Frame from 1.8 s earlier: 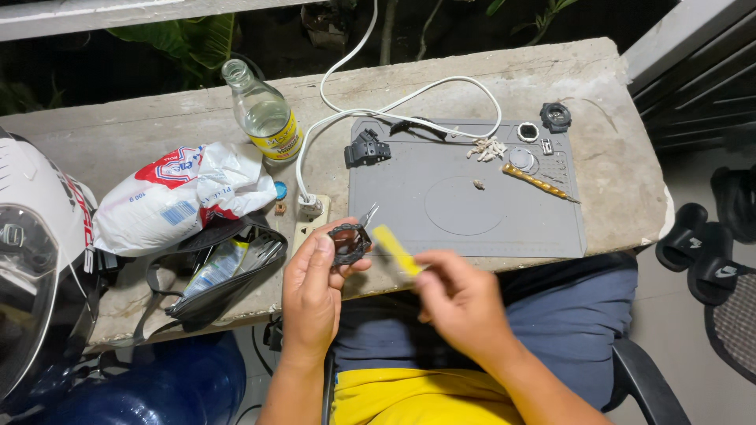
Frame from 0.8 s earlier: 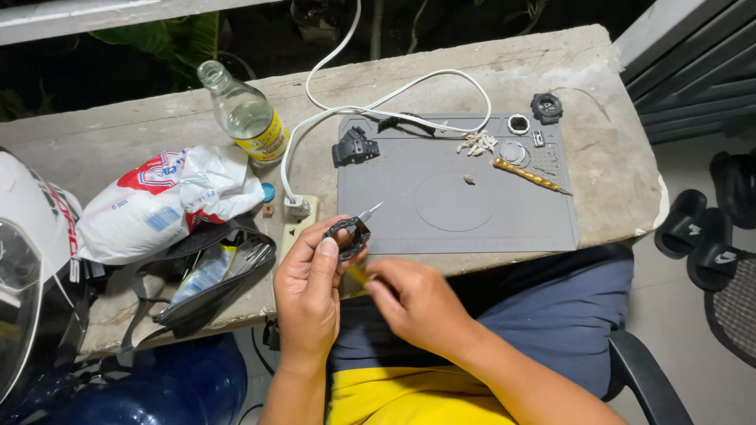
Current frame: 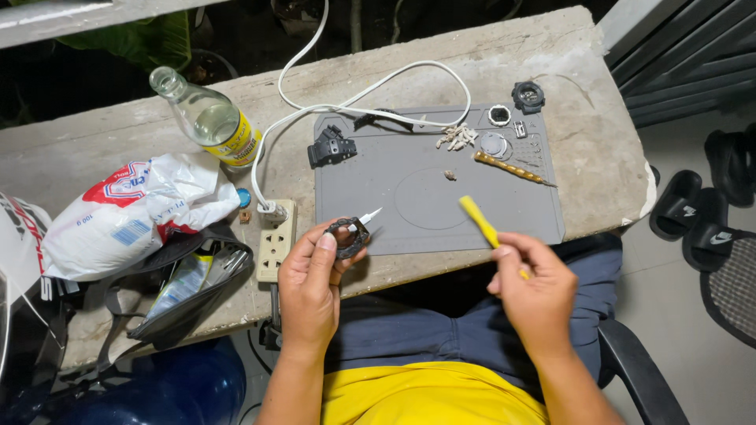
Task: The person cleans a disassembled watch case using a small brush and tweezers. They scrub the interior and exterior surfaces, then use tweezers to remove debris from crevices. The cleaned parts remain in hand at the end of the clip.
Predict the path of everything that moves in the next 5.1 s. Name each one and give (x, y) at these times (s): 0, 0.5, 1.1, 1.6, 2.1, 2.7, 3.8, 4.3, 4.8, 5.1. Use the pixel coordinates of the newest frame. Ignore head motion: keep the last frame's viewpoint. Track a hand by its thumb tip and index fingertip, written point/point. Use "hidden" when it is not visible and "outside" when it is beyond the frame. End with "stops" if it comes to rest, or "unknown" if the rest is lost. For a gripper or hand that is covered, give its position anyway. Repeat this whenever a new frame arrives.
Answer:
black watch case frame: (346, 237) (311, 234) (344, 230) (401, 233) (386, 211) (397, 208) (400, 217) (401, 217) (338, 219) (294, 248)
small yellow brush: (487, 229) (484, 212) (326, 219) (326, 219) (326, 219) (326, 219) (326, 219) (326, 219) (326, 219) (319, 209)
metal tweezers: (365, 220) (332, 213) (358, 217) (429, 222) (475, 199) (471, 214) (419, 218) (414, 213) (407, 214) (441, 201)
left hand: (328, 239)/(342, 224) (291, 236)/(306, 223) (320, 230)/(344, 223) (386, 229)/(401, 225) (374, 206)/(386, 204) (404, 231)/(385, 187) (407, 235)/(391, 196) (406, 234)/(392, 196) (346, 242)/(329, 197) (310, 268)/(283, 220)
right hand: (505, 249)/(496, 239) (505, 247)/(489, 233) (398, 230)/(378, 218) (437, 204)/(432, 192) (447, 199)/(444, 190) (446, 219)/(443, 206) (436, 218)/(421, 222) (431, 216)/(419, 218) (408, 211)/(402, 208) (342, 237)/(328, 213)

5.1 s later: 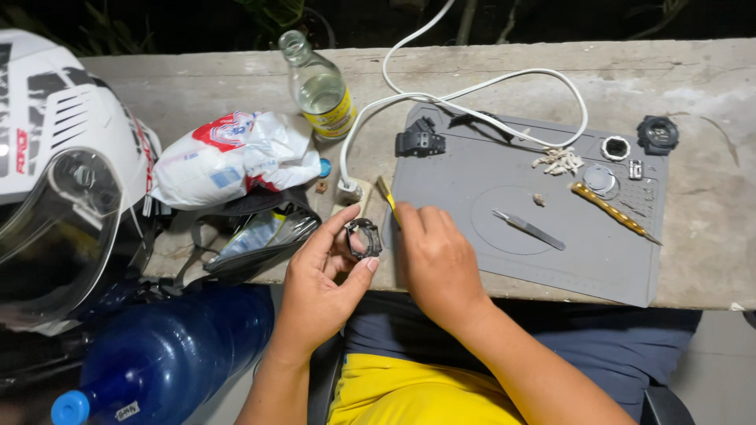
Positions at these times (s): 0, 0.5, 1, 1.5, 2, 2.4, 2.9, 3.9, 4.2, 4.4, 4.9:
black watch case frame: (363, 238) (357, 250) (342, 241) (350, 247) (357, 245) (358, 242) (342, 241) (358, 253) (349, 249) (355, 250) (359, 251)
small yellow brush: (392, 204) (407, 219) (379, 257) (377, 248) (380, 247) (389, 241) (387, 257) (389, 249) (390, 266) (388, 246) (386, 253)
left hand: (373, 261)/(359, 209) (369, 272)/(352, 221) (339, 250)/(346, 211) (350, 261)/(351, 216) (357, 259)/(358, 218) (361, 258)/(355, 214) (344, 260)/(336, 212) (360, 271)/(353, 219) (354, 271)/(345, 217) (357, 269)/(351, 217) (355, 265)/(356, 221)
right hand: (408, 238)/(401, 211) (430, 243)/(419, 223) (409, 268)/(394, 275) (409, 256)/(396, 265) (408, 253)/(398, 265) (417, 249)/(405, 257) (414, 267)/(410, 276) (420, 260)/(406, 267) (418, 279)/(407, 282) (420, 253)/(403, 263) (418, 261)/(404, 266)

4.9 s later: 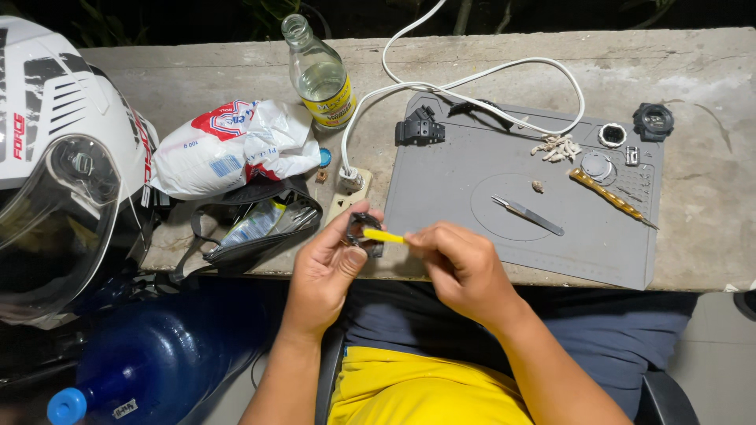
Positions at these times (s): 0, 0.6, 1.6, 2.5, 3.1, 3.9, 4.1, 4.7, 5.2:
black watch case frame: (365, 235) (377, 234) (375, 236) (382, 238) (377, 231) (380, 234) (378, 232) (365, 227) (377, 235)
small yellow brush: (392, 237) (394, 231) (394, 236) (395, 235) (402, 235) (414, 234) (408, 249) (405, 241) (407, 224)
left hand: (362, 248)/(362, 205) (368, 240)/(376, 204) (367, 243)/(376, 210) (382, 250)/(382, 211) (376, 243)/(375, 203) (386, 254)/(376, 207) (383, 252)/(374, 206) (369, 246)/(359, 200) (373, 245)/(374, 205)
right hand: (424, 245)/(410, 250) (423, 239)/(405, 243) (426, 247)/(404, 243) (426, 240)/(412, 245) (430, 238)/(417, 240) (443, 240)/(427, 240) (434, 256)/(418, 254) (432, 252)/(419, 259) (432, 230)/(424, 238)

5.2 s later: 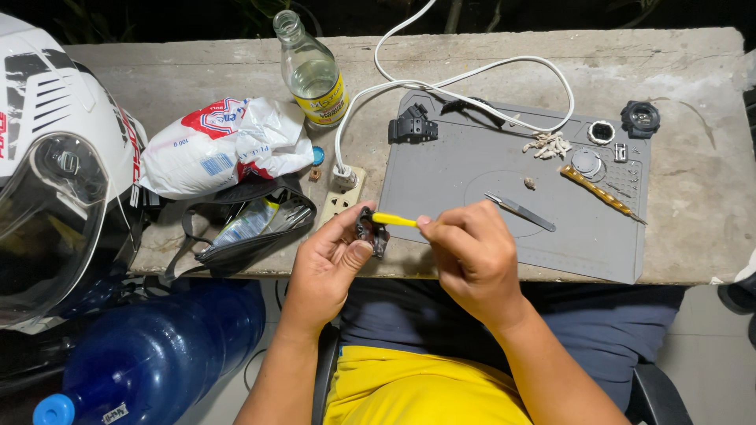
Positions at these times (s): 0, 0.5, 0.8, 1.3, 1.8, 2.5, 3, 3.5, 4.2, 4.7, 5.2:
black watch case frame: (372, 233) (363, 228) (368, 239) (372, 245) (464, 235) (477, 213) (491, 223) (484, 228) (482, 236) (478, 237) (471, 229)
small yellow brush: (402, 221) (402, 246) (439, 192) (405, 197) (401, 177) stops
metal tweezers: (521, 211) (521, 211) (521, 211) (521, 211) (511, 206) (535, 208) (527, 203) (526, 207) (523, 222) (504, 229) (502, 225)
left hand: (368, 242)/(368, 203) (360, 236)/(362, 202) (357, 239)/(371, 215) (369, 257)/(367, 212) (464, 252)/(462, 202) (480, 231)/(470, 185) (497, 243)/(490, 200) (489, 244)/(475, 206) (491, 256)/(484, 213) (468, 256)/(486, 217) (474, 252)/(477, 206)
right hand: (427, 227)/(419, 235) (433, 253)/(425, 261) (463, 207)/(452, 209) (419, 211)/(422, 197) (511, 211)/(511, 202) (524, 217)/(521, 218) (523, 219)/(509, 215) (525, 222)/(510, 222) (510, 241)/(504, 232) stops

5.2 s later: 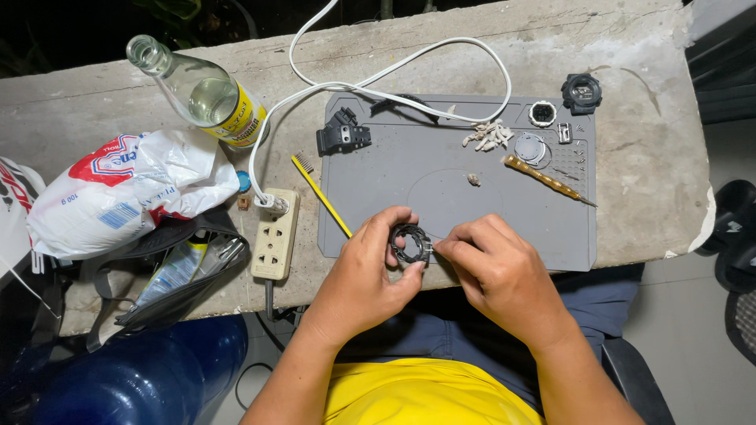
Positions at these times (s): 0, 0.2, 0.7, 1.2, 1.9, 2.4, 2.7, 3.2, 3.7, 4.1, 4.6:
metal tweezers: (435, 243) (433, 242) (430, 241) (431, 241) (431, 243) (431, 243) (432, 247) (433, 246) (439, 254) (471, 262) (468, 250)
right hand: (454, 251)/(440, 247) (447, 246)/(444, 261) (446, 242)/(444, 257) (446, 242)/(445, 258) (443, 242)/(445, 261) (443, 243)/(446, 261) (445, 245)/(448, 264) (450, 246)/(450, 263) (448, 255)/(433, 251) (475, 256)/(453, 232) (445, 252)/(433, 241)

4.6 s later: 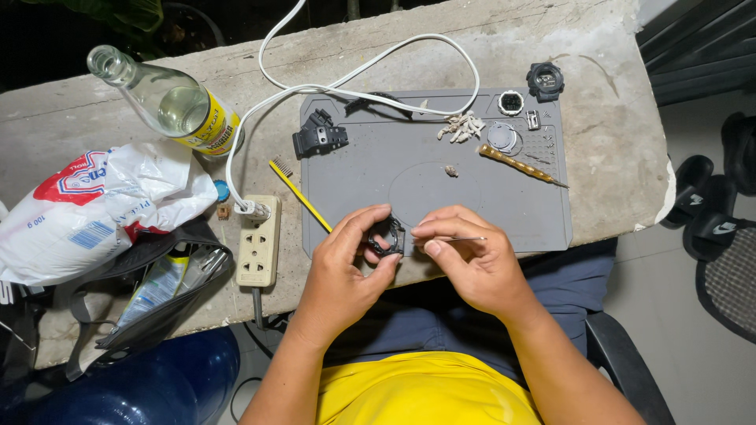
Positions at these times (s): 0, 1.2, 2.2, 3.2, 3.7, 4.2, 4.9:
metal tweezers: (449, 238) (443, 222) (436, 219) stops
left hand: (394, 255)/(387, 211) (401, 252)/(384, 208) (405, 243)/(382, 214) (397, 239)/(382, 208) stops
right hand: (428, 243)/(415, 233) (418, 228)/(426, 218) (408, 226)/(419, 220) (405, 222)/(418, 219) stops

